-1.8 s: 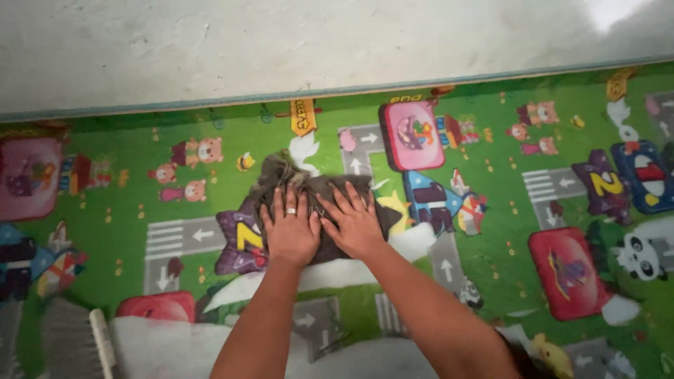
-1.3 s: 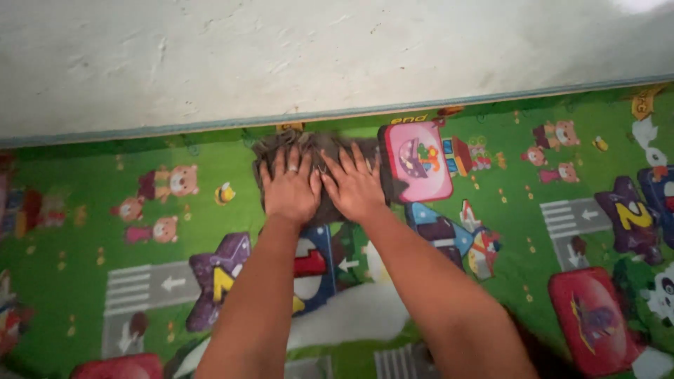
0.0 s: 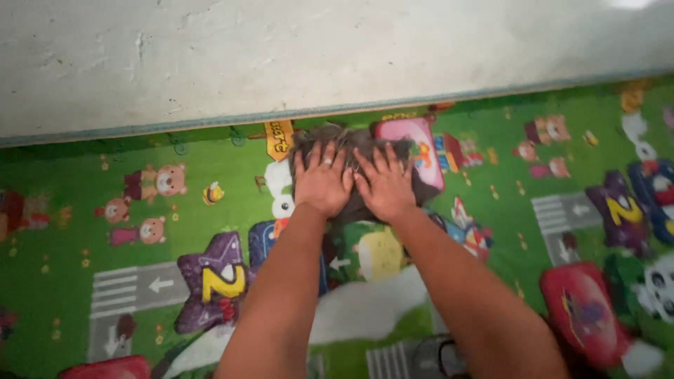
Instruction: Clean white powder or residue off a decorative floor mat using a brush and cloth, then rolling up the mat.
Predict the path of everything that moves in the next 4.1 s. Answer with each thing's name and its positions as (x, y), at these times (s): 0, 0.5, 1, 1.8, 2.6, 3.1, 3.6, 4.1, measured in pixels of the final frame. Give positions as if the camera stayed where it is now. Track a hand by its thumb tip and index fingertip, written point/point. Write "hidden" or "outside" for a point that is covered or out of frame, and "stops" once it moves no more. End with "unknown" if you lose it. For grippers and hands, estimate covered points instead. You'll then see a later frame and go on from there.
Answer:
dark gray cloth: (358, 172) (351, 173) (336, 301) (286, 236) (295, 154) (310, 196) (295, 258) (291, 311)
white hand brush with gray bristles: outside outside outside outside (338, 301) (325, 320) outside outside
left hand: (349, 172)/(342, 149) (341, 181)/(331, 159) (299, 357)/(300, 314) outside outside outside outside outside
right hand: (355, 179)/(357, 151) (348, 184)/(346, 155) (345, 319)/(339, 268) (318, 239)/(328, 215) (308, 130)/(327, 112) (319, 177)/(335, 155) (307, 241)/(318, 207) (295, 296)/(295, 258)

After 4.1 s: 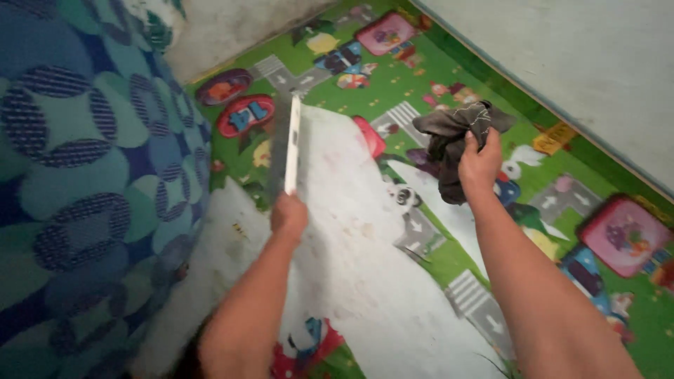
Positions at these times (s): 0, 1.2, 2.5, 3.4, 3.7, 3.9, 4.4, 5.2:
dark gray cloth: (457, 139) (467, 139) (434, 135) (471, 226) (474, 259) (452, 251) (385, 251) (382, 278)
white hand brush with gray bristles: (289, 153) (375, 157) (366, 50) (408, 174) (405, 230) (405, 164) (374, 170) (374, 170)
left hand: (295, 191)/(293, 202) (332, 175)/(329, 171) (348, 84)/(345, 82) (370, 188)/(374, 189) (360, 223)/(366, 224) (357, 175)/(366, 168) (370, 272)/(393, 265) (356, 292)/(384, 287)
right hand: (470, 133)/(483, 125) (485, 136)/(502, 134) (445, 131)/(457, 134) (482, 229)/(499, 237) (479, 266)/(499, 279) (449, 269)/(470, 282) (367, 272)/(397, 273) (357, 295)/(385, 295)

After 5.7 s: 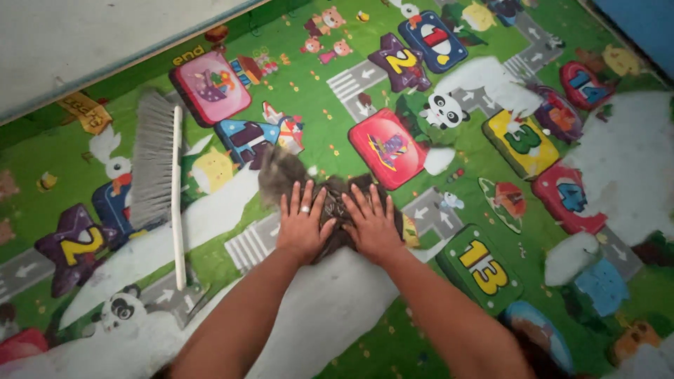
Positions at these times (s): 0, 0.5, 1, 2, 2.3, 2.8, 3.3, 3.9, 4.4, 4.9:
dark gray cloth: (324, 200) (333, 165) (363, 156) (404, 190) (410, 179) (423, 151) (440, 138) (436, 141) (440, 168) (409, 182)
left hand: (333, 222)/(322, 189) (349, 180)/(330, 148) (373, 179)/(358, 145) (412, 215)/(402, 177) (417, 212)/(410, 176) (427, 183)/(420, 148) (442, 165)/(440, 131) (437, 167)/(434, 137) (440, 196)/(440, 162) (384, 198)/(391, 165)
right hand: (343, 227)/(345, 196) (352, 187)/(353, 158) (374, 183)/(377, 154) (412, 218)/(420, 188) (415, 219)/(423, 188) (427, 186)/(438, 157) (438, 171)/(452, 143) (432, 173)/(446, 145) (437, 202)/(450, 170) (453, 191)/(444, 174)

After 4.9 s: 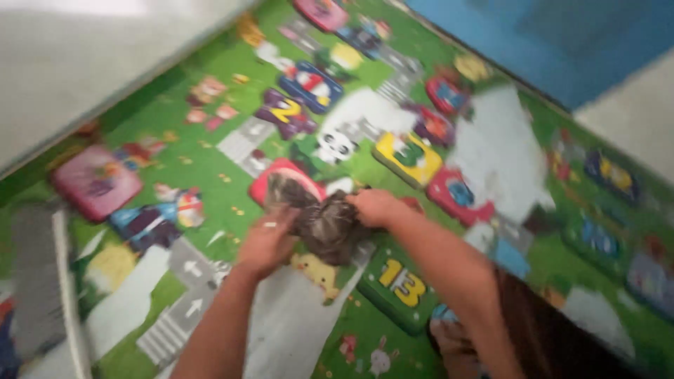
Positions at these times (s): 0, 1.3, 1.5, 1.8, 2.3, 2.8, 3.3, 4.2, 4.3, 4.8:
dark gray cloth: (321, 219) (293, 176) (310, 139) (357, 70) (355, 76) (323, 87) (316, 80) (347, 70) (349, 67) (359, 46)
white hand brush with gray bristles: (53, 284) (252, 185) (150, 167) (271, 167) (287, 152) (95, 171) (199, 103) (230, 74) (223, 89) (260, 110)
left hand: (294, 241)/(293, 210) (254, 244)/(248, 236) (182, 228)/(183, 227) (295, 218)/(289, 211) (298, 203)/(293, 197) (167, 185)/(153, 191) (227, 140)/(220, 136) (247, 120)/(241, 116) (255, 127)/(245, 124) (292, 153)/(286, 148)
right hand: (360, 217)/(350, 204) (267, 152)/(265, 128) (297, 102)/(312, 69) (357, 32)/(374, 22) (357, 41)/(371, 27) (322, 60)/(332, 42) (319, 56)/(329, 40) (354, 48)/(364, 34) (356, 46)/(366, 31) (368, 30)/(381, 16)

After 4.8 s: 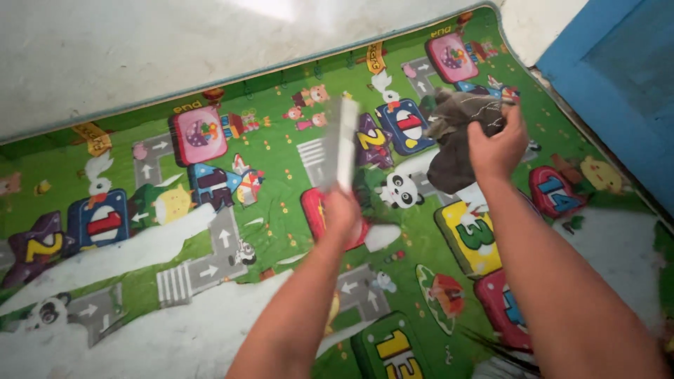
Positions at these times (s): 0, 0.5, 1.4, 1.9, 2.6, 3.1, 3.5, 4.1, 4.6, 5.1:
dark gray cloth: (458, 133) (450, 135) (318, 145) (332, 141) (359, 134) (398, 142) (431, 149) (508, 150) (581, 167) (558, 183)
white hand brush with gray bristles: (341, 149) (360, 183) (161, 197) (195, 188) (313, 190) (353, 196) (322, 170) (429, 206) (471, 200) (421, 235)
left hand: (351, 201)/(348, 193) (363, 227)/(361, 229) (194, 244)/(192, 241) (231, 237)/(230, 229) (311, 247)/(307, 233) (334, 242)/(334, 231) (335, 220)/(327, 217) (403, 253)/(404, 243) (437, 236)/(435, 231) (373, 227)/(364, 230)
right hand: (475, 122)/(495, 114) (466, 118)/(487, 107) (328, 127)/(342, 112) (345, 125)/(358, 109) (369, 123)/(384, 104) (408, 133)/(425, 114) (446, 142)/(466, 124) (527, 144)/(555, 124) (608, 160)/(643, 146) (589, 177)/(619, 164)

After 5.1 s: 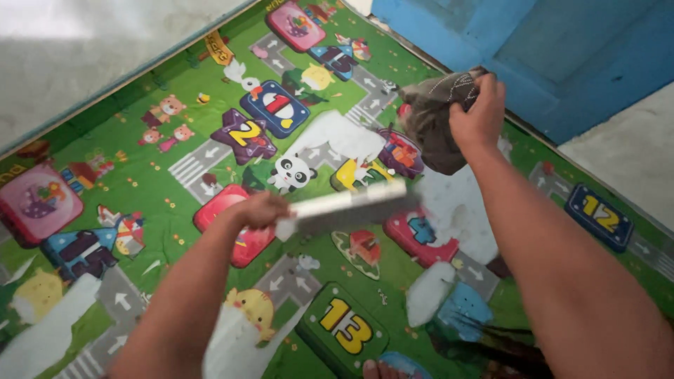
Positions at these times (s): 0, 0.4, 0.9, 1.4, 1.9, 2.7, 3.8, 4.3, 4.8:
dark gray cloth: (437, 116) (446, 118) (451, 122) (453, 125) (471, 136) (514, 166) (535, 192) (498, 157) (433, 117)
white hand brush with gray bristles: (342, 206) (366, 248) (365, 268) (371, 208) (378, 196) (393, 243) (403, 205) (373, 156) (255, 122)
left hand: (294, 218)/(287, 223) (307, 233)/(301, 240) (304, 251)/(303, 256) (324, 212)/(324, 214) (335, 204)/(330, 201) (331, 225)/(335, 222) (360, 200)/(354, 201) (343, 175)/(338, 169) (264, 166)/(255, 153)
right hand: (458, 103)/(477, 84) (466, 107)/(483, 90) (471, 112)/(487, 92) (472, 113)/(490, 95) (488, 121)/(508, 101) (539, 157)/(565, 140) (562, 186)/(594, 171) (531, 137)/(556, 122) (451, 97)/(470, 80)

